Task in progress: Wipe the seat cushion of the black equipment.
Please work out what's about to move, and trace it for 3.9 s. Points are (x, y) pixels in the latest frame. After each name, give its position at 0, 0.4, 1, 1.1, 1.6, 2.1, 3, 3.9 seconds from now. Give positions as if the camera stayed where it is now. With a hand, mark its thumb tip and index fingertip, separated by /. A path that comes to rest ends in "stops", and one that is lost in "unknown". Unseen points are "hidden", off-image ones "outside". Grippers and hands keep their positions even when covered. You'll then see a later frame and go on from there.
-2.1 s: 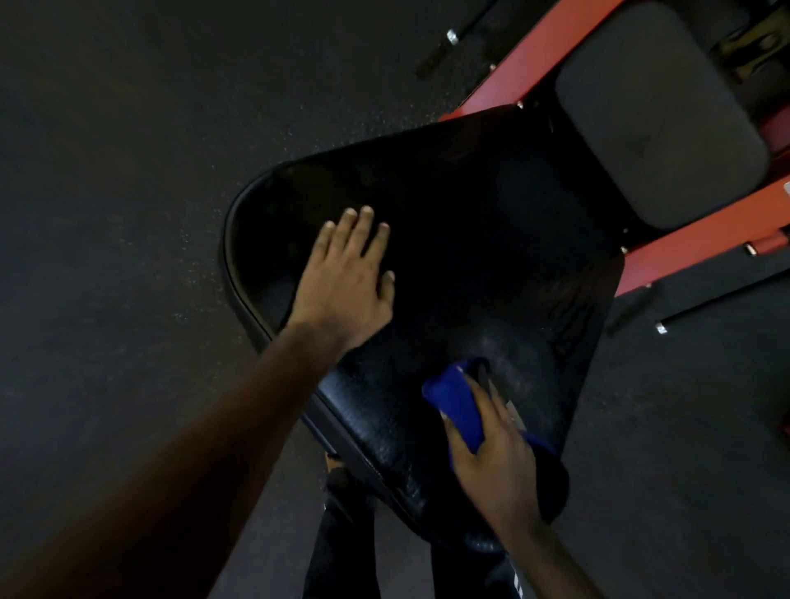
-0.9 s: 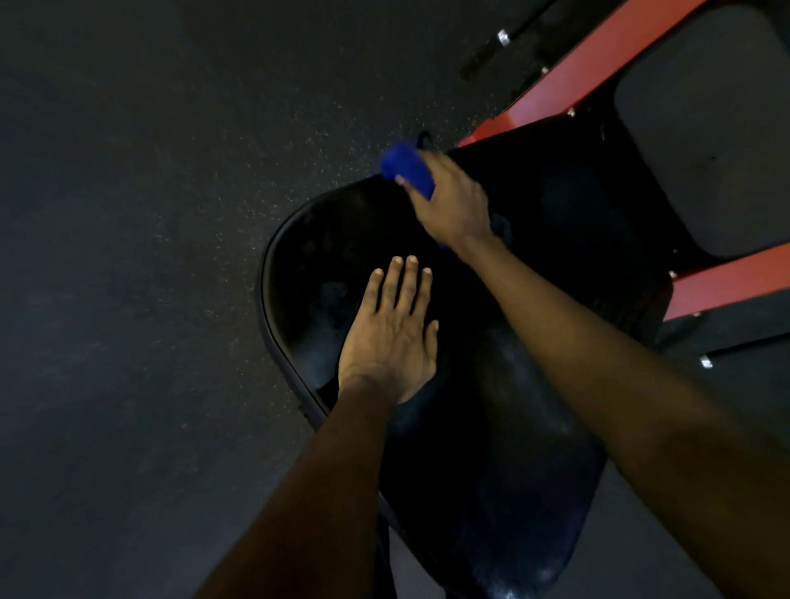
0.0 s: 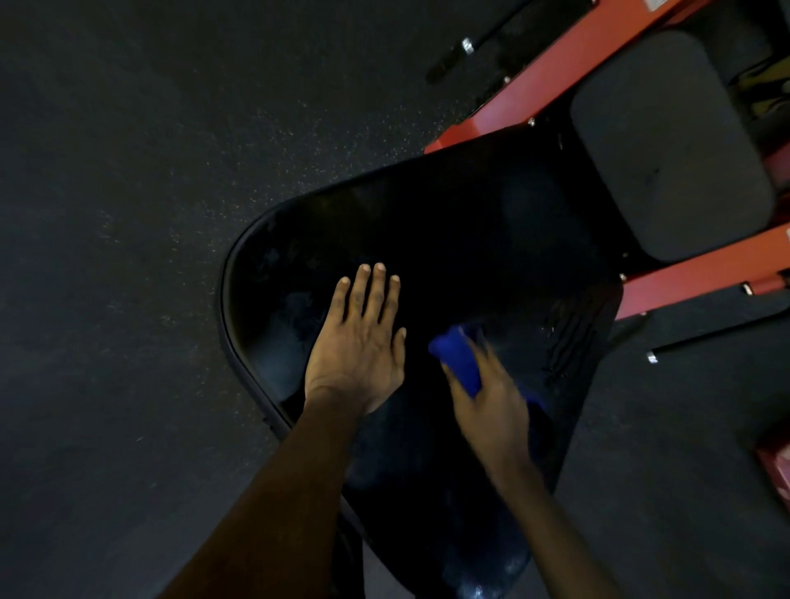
blue and grey cleaning cloth: (463, 364) (516, 292) (545, 389) (568, 348) (528, 387) (518, 361) (483, 246) (463, 257)
left hand: (404, 321)/(388, 267) (403, 325)/(389, 270) (463, 359)/(452, 313) (469, 362)/(453, 314) (470, 363)/(453, 314) (481, 360)/(463, 308) (473, 359)/(455, 310) (424, 265)/(394, 221)
right hand: (447, 368)/(465, 332) (511, 287)/(527, 283) (540, 388)/(553, 369) (563, 348)/(572, 345) (524, 392)/(541, 357) (504, 373)/(522, 338) (476, 253)/(492, 230) (464, 263)/(458, 226)

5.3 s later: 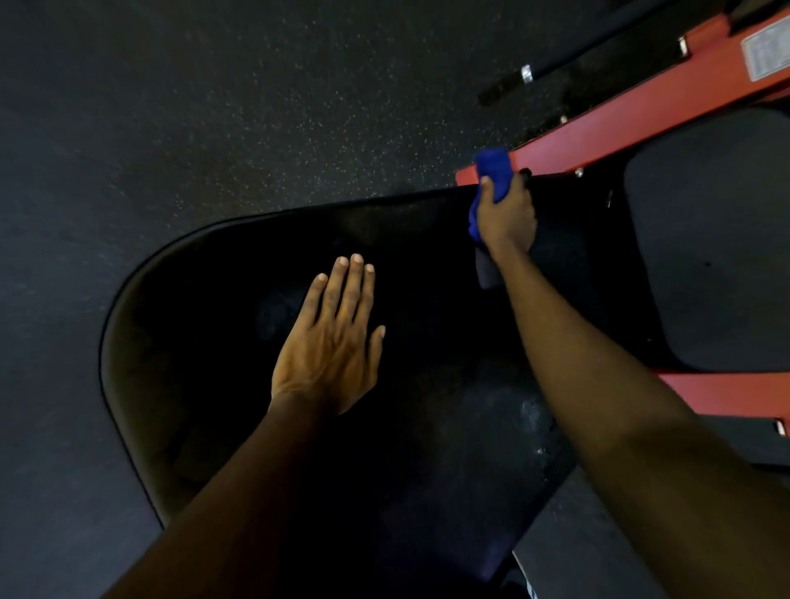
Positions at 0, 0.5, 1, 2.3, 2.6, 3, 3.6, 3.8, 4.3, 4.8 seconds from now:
blue and grey cleaning cloth: (492, 185) (505, 257) (478, 294) (510, 219) (566, 204) (538, 192) (526, 278) (569, 230) (548, 366) (535, 416)
left hand: (380, 321)/(361, 259) (381, 323)/(358, 263) (459, 251)/(447, 206) (462, 252)/(449, 203) (464, 251)/(451, 200) (465, 251)/(452, 201) (463, 251)/(451, 202) (461, 253)/(448, 203) (460, 255)/(450, 205) (463, 358)/(445, 319)
right hand: (483, 180)/(508, 176) (500, 256)/(525, 242) (485, 281)/(494, 254) (509, 227)/(520, 192) (559, 209)/(580, 195) (544, 195)/(560, 174) (527, 273)/(544, 243) (561, 237)/(583, 227) (546, 369)/(558, 341) (526, 434)/(536, 398)

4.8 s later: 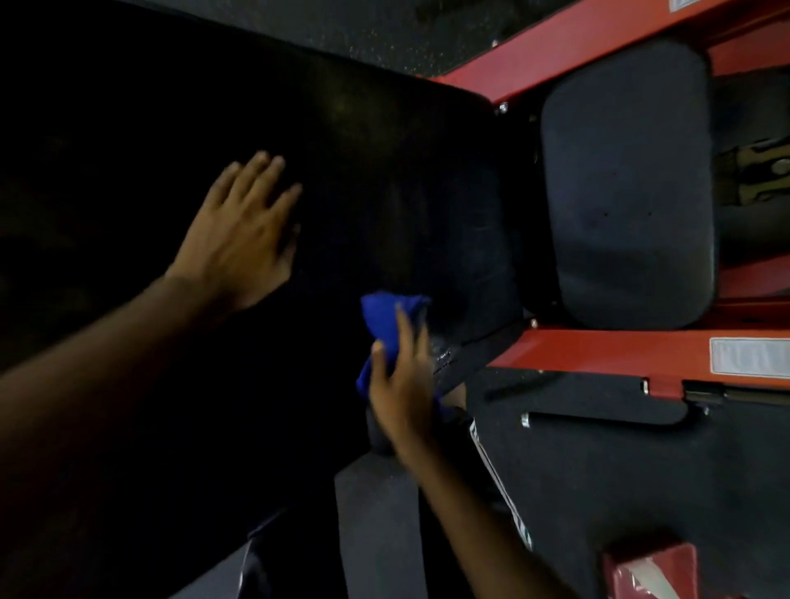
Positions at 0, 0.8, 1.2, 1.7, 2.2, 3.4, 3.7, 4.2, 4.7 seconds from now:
blue and grey cleaning cloth: (388, 333) (388, 343) (469, 300) (472, 301) (474, 313) (500, 303) (478, 289) (470, 161) (428, 216)
left hand: (290, 237)/(284, 198) (299, 312)/(282, 250) (299, 312)/(282, 249) (300, 313)/(281, 249) (298, 311)/(280, 247) (394, 278)/(393, 230) (405, 272)/(397, 226) stops
right hand: (374, 351)/(393, 315) (385, 354)/(400, 314) (456, 309)/(482, 292) (465, 311)/(490, 292) (471, 319)/(496, 300) (495, 309)/(518, 297) (476, 298)/(495, 274) (459, 169)/(479, 147) (418, 228)/(433, 192)

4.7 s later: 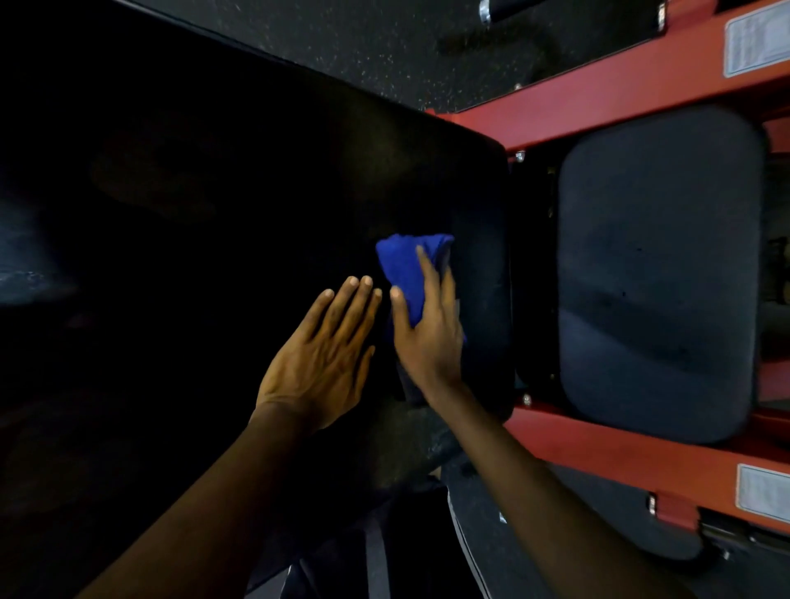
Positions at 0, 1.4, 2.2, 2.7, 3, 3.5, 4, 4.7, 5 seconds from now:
blue and grey cleaning cloth: (410, 274) (487, 136) (495, 226) (508, 253) (481, 306) (466, 345) (441, 418) (462, 389) (468, 394)
left hand: (373, 344)/(370, 281) (373, 341)/(366, 278) (372, 344)/(365, 280) (373, 346)/(371, 284) (375, 348)/(374, 287) (381, 350)/(382, 288) (382, 347)/(381, 286) (353, 401)/(349, 347) (347, 413)/(346, 355)
right hand: (396, 287)/(420, 247) (484, 135)/(499, 135) (488, 227)/(509, 222) (504, 256)/(519, 257) (475, 309)/(488, 301) (458, 354)/(472, 335) (429, 428)/(447, 396) (466, 394)/(480, 369) (463, 404)/(477, 380)

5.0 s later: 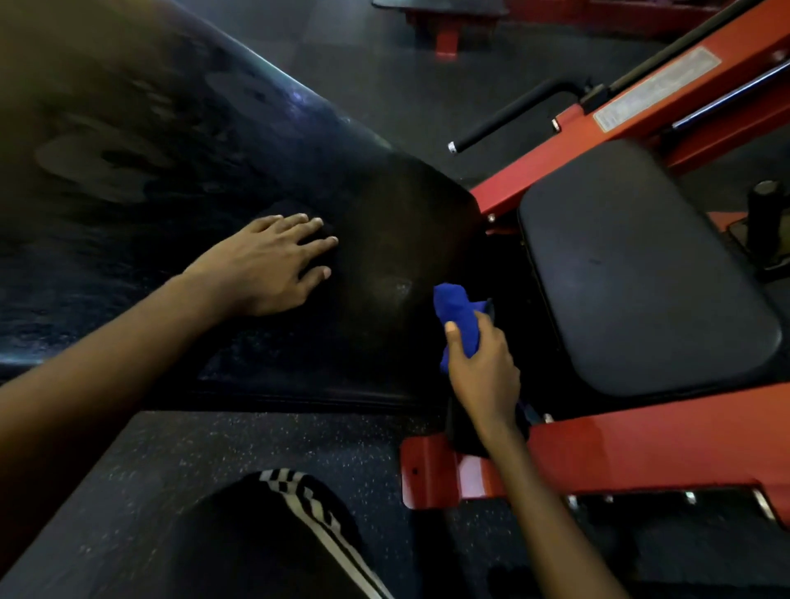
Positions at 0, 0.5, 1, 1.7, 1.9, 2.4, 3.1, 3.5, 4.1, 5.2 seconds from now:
blue and grey cleaning cloth: (459, 326) (472, 383) (465, 382) (374, 382) (476, 386) (324, 374) (290, 380) (367, 376) (416, 375) (465, 381)
left hand: (328, 265)/(335, 224) (330, 272)/(334, 232) (331, 272)/(335, 231) (329, 274)/(334, 234) (330, 271)/(335, 232) (288, 273)/(298, 236) (287, 275)/(291, 240) (289, 280)/(292, 239) (289, 281)/(294, 238) (282, 373)/(282, 263)
right hand: (453, 327)/(468, 317) (467, 378)/(482, 355) (462, 382)/(472, 353) (379, 391)/(395, 356) (462, 380)/(476, 358) (301, 418)/(332, 332) (311, 424)/(326, 349) (325, 406)/(370, 339) (406, 372)/(424, 344) (460, 380)/(475, 350)

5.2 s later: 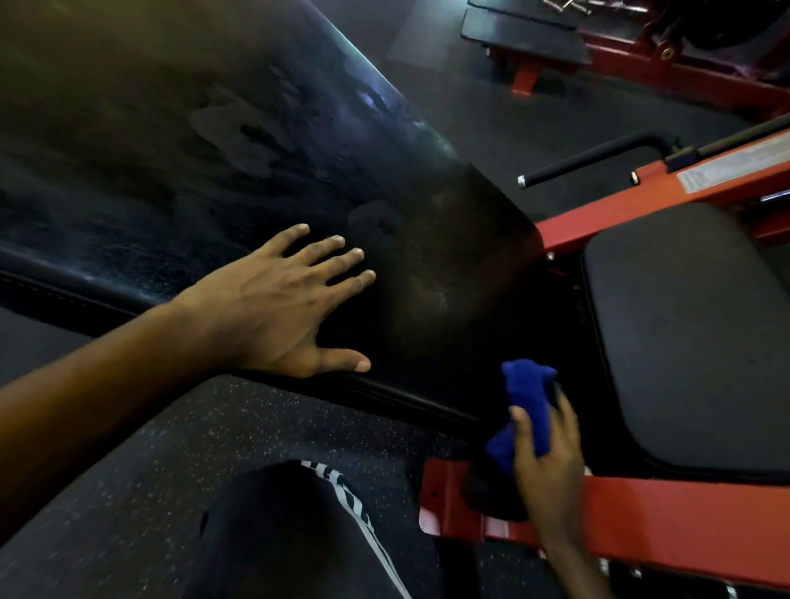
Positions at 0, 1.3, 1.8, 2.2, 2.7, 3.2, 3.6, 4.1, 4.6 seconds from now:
blue and grey cleaning cloth: (523, 411) (328, 320) (348, 320) (337, 318) (355, 271) (344, 255) (163, 195) (98, 192) outside
left hand: (370, 363)/(379, 257) (289, 301)/(285, 217) (258, 269)/(260, 193) (224, 251)/(220, 175) (221, 248)/(217, 176) (150, 194)/(147, 132) (27, 136)/(18, 65) outside outside
right hand: (524, 409)/(535, 382) (295, 338)/(337, 264) (327, 305)/(358, 255) (334, 305)/(354, 261) (352, 266)/(373, 232) (340, 236)/(364, 217) (127, 160)/(133, 90) (65, 175)/(72, 116) outside

